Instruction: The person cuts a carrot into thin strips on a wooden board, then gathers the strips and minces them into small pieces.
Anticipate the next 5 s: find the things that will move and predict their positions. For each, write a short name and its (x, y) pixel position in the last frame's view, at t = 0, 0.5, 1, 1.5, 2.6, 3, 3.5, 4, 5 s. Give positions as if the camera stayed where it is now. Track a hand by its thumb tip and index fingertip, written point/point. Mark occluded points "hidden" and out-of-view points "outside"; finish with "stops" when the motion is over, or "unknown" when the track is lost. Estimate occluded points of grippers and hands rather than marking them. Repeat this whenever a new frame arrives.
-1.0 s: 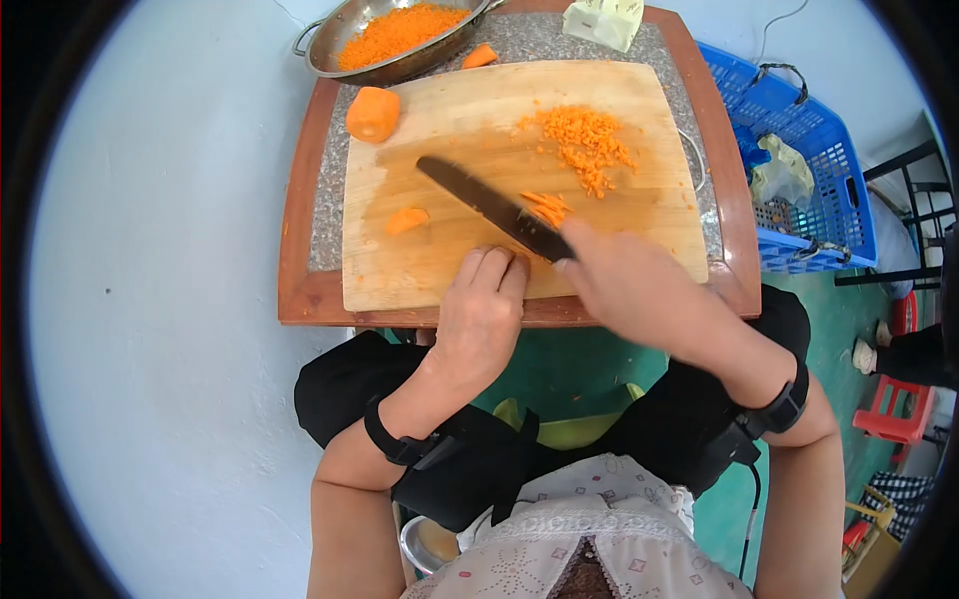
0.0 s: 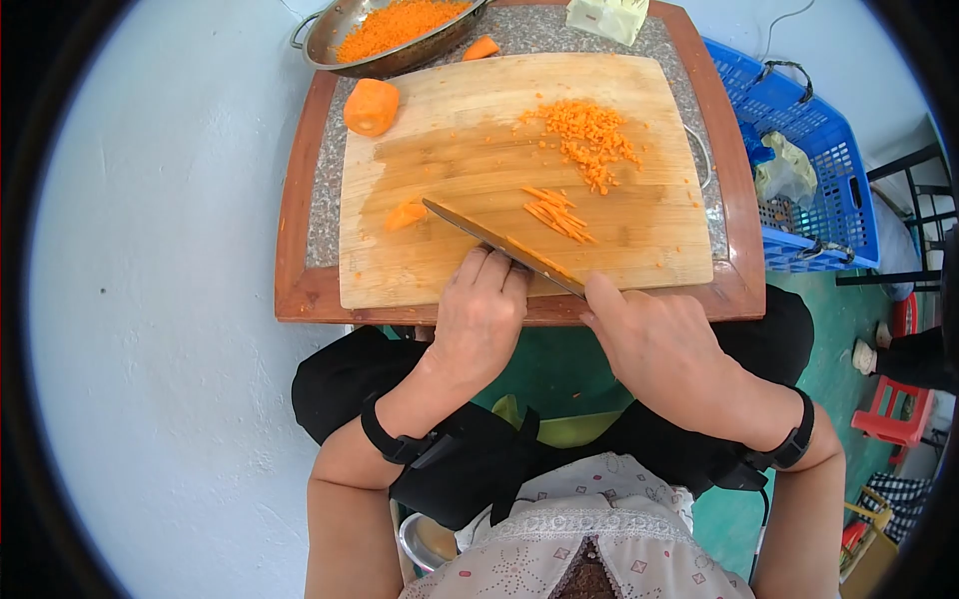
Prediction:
black kitchen knife: (524, 258) (520, 214) (588, 189) (562, 226) (579, 281) (646, 230) (642, 156) (623, 163) (605, 183)
bunch of thin carrot strips: (557, 214) (557, 214) (557, 214) (557, 214) (561, 214) (558, 213) (559, 218) (568, 209) (524, 201)
left hand: (512, 294)/(520, 261) (518, 271)/(526, 257) (504, 193)/(505, 195) (457, 152)/(451, 136) (528, 211)/(529, 201) (476, 178)/(487, 151) (543, 226)/(557, 195) (563, 224)/(566, 202) (528, 219)/(512, 188)
right hand: (614, 322)/(615, 312) (568, 257)/(585, 247) (626, 242)/(621, 240) (648, 293)/(630, 245) (653, 324)/(632, 281) (718, 290)/(711, 257) (704, 246)/(700, 222) (686, 246)/(683, 218) (670, 259)/(673, 235)

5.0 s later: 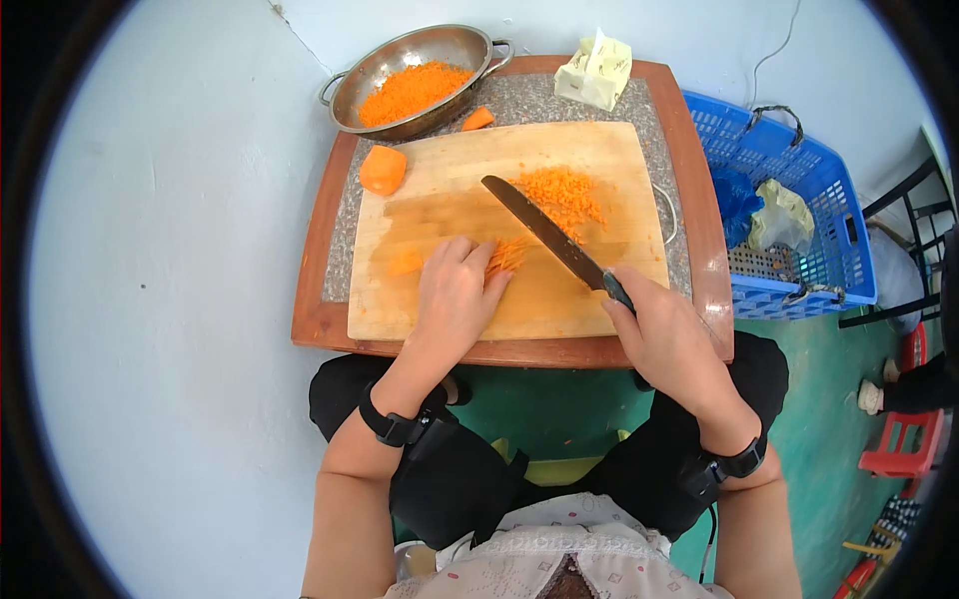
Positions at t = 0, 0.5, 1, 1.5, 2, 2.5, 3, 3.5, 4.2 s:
black kitchen knife: (557, 243) (541, 249) (532, 256) (525, 256) (535, 250) (538, 249) (542, 244) (522, 265) (519, 249)
left hand: (503, 273)/(490, 246) (497, 280)/(484, 253) (498, 280)/(487, 244) (468, 263)/(472, 229) (467, 258)/(474, 243) (484, 257)/(492, 231) (502, 278)/(490, 249) (502, 271)/(497, 259) (499, 270)/(497, 260)
right hand: (613, 306)/(619, 285) (603, 314)/(606, 281) (597, 318)/(598, 287) (591, 318)/(592, 286) (597, 311)/(598, 285) (599, 311)/(602, 286) (588, 311)/(603, 306) (571, 335)/(579, 315) (569, 317)/(572, 272)

